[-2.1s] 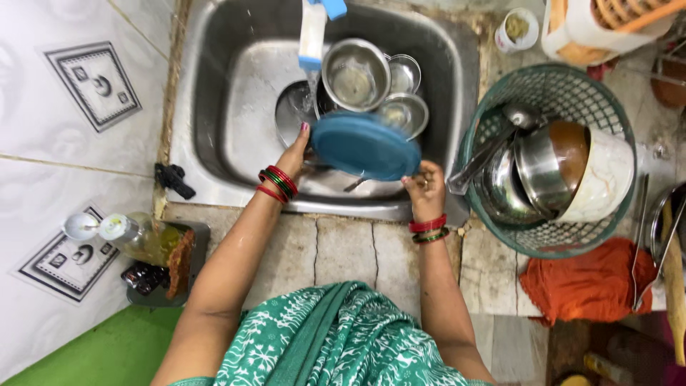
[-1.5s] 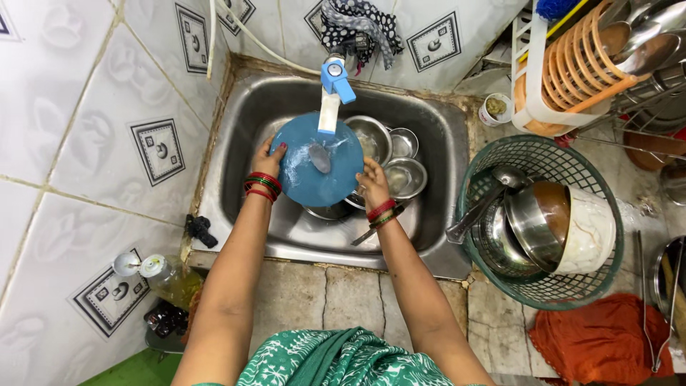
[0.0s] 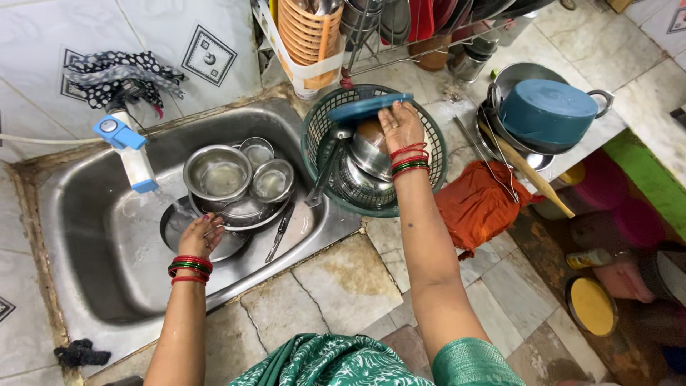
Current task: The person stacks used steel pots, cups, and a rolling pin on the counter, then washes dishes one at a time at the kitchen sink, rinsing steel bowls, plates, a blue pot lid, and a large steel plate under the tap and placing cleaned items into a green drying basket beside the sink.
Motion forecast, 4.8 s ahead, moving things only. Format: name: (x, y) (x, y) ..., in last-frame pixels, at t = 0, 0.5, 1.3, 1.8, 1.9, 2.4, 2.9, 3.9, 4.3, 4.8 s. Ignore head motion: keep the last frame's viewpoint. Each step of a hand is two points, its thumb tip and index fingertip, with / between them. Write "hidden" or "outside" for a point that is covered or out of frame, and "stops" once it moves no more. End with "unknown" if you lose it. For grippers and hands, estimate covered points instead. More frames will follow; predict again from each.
small copper-bottomed steel bowl: (272, 180) (272, 180) (173, 210) (200, 191) (196, 192) (183, 206) (190, 220) (185, 196) (182, 199) (189, 210)
left hand: (206, 217)/(211, 217) (200, 225)/(206, 224) (129, 259)/(154, 250) (145, 217)/(175, 204) (138, 204)/(167, 191) (146, 197)/(170, 206) (149, 223)/(167, 215) (142, 203)/(169, 191) (136, 198)/(167, 189) (152, 200)/(171, 193)
right hand: (398, 106)/(407, 100) (249, 220)/(245, 208) (187, 191)/(181, 187) (228, 179)/(219, 183) (228, 178)/(225, 180) (178, 176)/(177, 166) (196, 234)/(189, 218) (169, 220)/(175, 206) (176, 213)/(176, 209) (191, 189)/(189, 197)

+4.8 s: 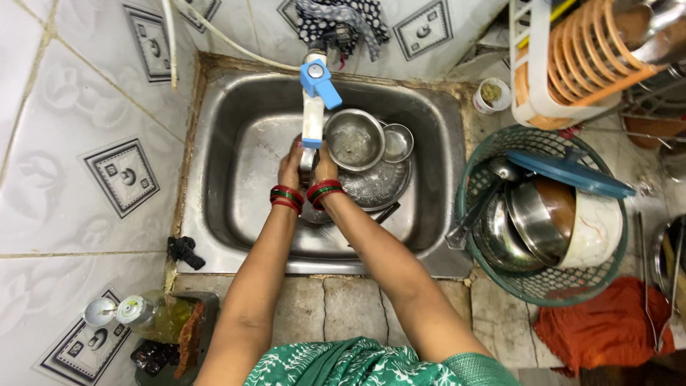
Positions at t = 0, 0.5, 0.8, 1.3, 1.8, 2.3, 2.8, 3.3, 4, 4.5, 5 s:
small copper-bottomed steel bowl: (309, 163) (325, 192) (403, 193) (504, 225) stops
large copper-bottomed steel bowl: (354, 139) (354, 139) (354, 139) (354, 139) (354, 139) (343, 155) (310, 147) (308, 165) (304, 147) (326, 179) (327, 175)
left hand: (290, 143)/(302, 141) (301, 173)/(315, 169) (369, 183)/(387, 171) (377, 193)/(380, 193) (276, 191)/(281, 190) (274, 182)/(286, 188) (260, 140)/(279, 138) (279, 146)/(291, 163) (246, 170)/(283, 169) (318, 158)/(317, 142) (319, 149)/(306, 122)
right hand: (320, 146)/(313, 150) (349, 184)/(366, 161) (392, 254)/(453, 206) (486, 261)/(533, 225) (342, 183)/(343, 161) (379, 147)/(373, 147) (346, 150)/(348, 140) (319, 129)/(320, 122) (333, 135)/(328, 137) (321, 210)/(315, 206) (337, 210)/(333, 208)

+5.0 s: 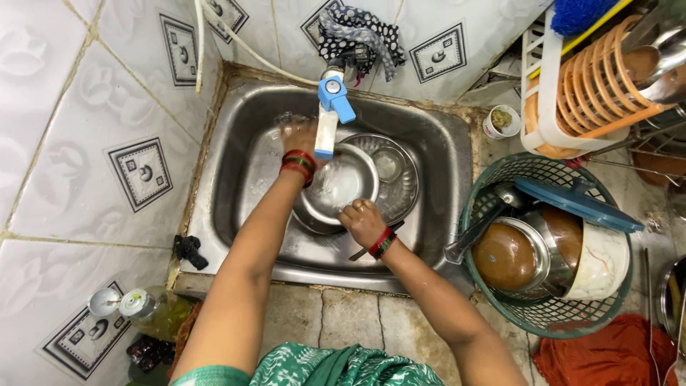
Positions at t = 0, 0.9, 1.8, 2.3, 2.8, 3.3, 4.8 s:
large copper-bottomed steel bowl: (339, 182) (337, 179) (427, 183) (511, 226) (521, 254) stops
small steel bowl: (388, 164) (388, 164) (388, 164) (388, 164) (388, 164) (369, 175) (325, 154)
left hand: (334, 157)/(324, 130) (326, 158)/(338, 143) (354, 199)/(366, 184) (385, 231)/(386, 222) (318, 202)/(321, 200) (297, 198)/(299, 198) (327, 184)/(334, 175)
right hand: (345, 217)/(341, 216) (328, 179)/(328, 174) (500, 219)/(513, 205) (565, 268)/(580, 262) (390, 218)/(390, 208) (359, 180)/(359, 171) (335, 161)/(342, 153)

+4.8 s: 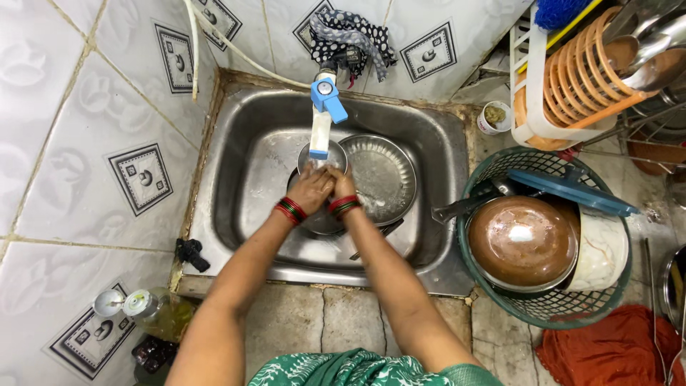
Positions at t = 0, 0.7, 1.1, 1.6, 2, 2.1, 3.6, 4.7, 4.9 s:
small steel bowl: (322, 160) (348, 176) (371, 203) (544, 264) (599, 266) (572, 295) (564, 298) stops
steel spoon: hidden hidden hidden hidden hidden hidden (350, 191) outside (682, 62)
left hand: (324, 189)/(331, 180) (332, 174)/(335, 174) (356, 207)/(355, 191) (473, 241)/(474, 222) (537, 261)/(533, 243) (532, 268)/(528, 252) (305, 252)/(307, 248) (311, 252)/(318, 250) (316, 252)/(323, 251)
right hand: (332, 166)/(339, 158) (338, 202)/(367, 159) (373, 251)/(406, 203) (548, 325)/(604, 266) (608, 328)/(676, 282) (589, 349)/(648, 317) (330, 198)/(344, 178) outside outside

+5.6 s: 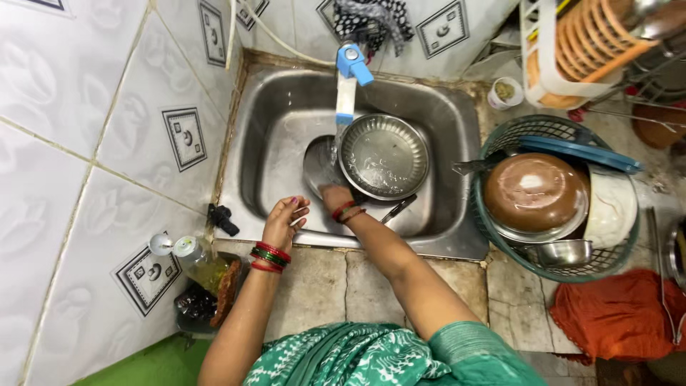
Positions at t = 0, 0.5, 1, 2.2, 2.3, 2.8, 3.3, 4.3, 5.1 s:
large flat-bottomed steel plate: (327, 169) (354, 156) (355, 154) (354, 169) (355, 180) (334, 175) (348, 140) (534, 171) (577, 177)
left hand: (294, 199)/(299, 199) (302, 152)/(315, 158) (303, 124)/(323, 138) (320, 134)/(322, 149) (326, 135)/(323, 153) (307, 133)/(306, 145) (319, 153)/(320, 156) (482, 212)/(465, 210) (384, 207)/(386, 205)
right hand: (322, 190)/(322, 187) (400, 159)/(387, 154) (327, 144)/(324, 129) (386, 146)/(388, 144) (368, 142)/(372, 141) (347, 137)/(361, 127) (369, 174)/(376, 166) (610, 194)/(612, 182) (489, 212)/(492, 185)

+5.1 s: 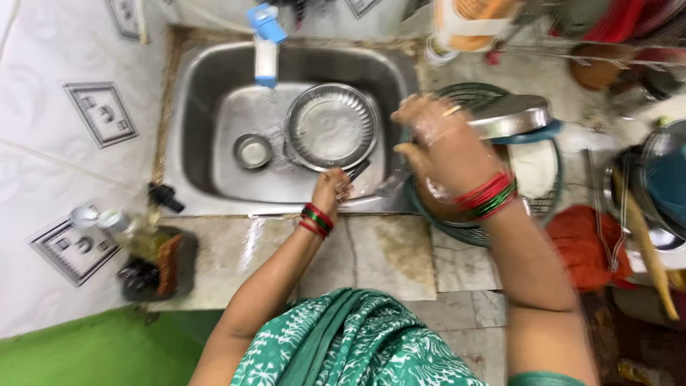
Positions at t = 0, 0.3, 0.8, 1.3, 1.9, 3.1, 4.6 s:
small steel bowl: (253, 151) (253, 151) (284, 135) (298, 108) (293, 110) (285, 127) (562, 229)
left hand: (335, 173)/(338, 171) (245, 165)/(243, 161) (260, 147)/(263, 151) (304, 100)/(300, 103) (280, 87)/(294, 93) (260, 121)/(282, 122) (350, 151)/(352, 146)
right hand: (409, 153)/(406, 125) (277, 174)/(269, 165) (304, 137)/(300, 134) (324, 132)/(316, 132) (303, 115)/(302, 105) (296, 108)/(305, 105) (450, 255)/(453, 252)

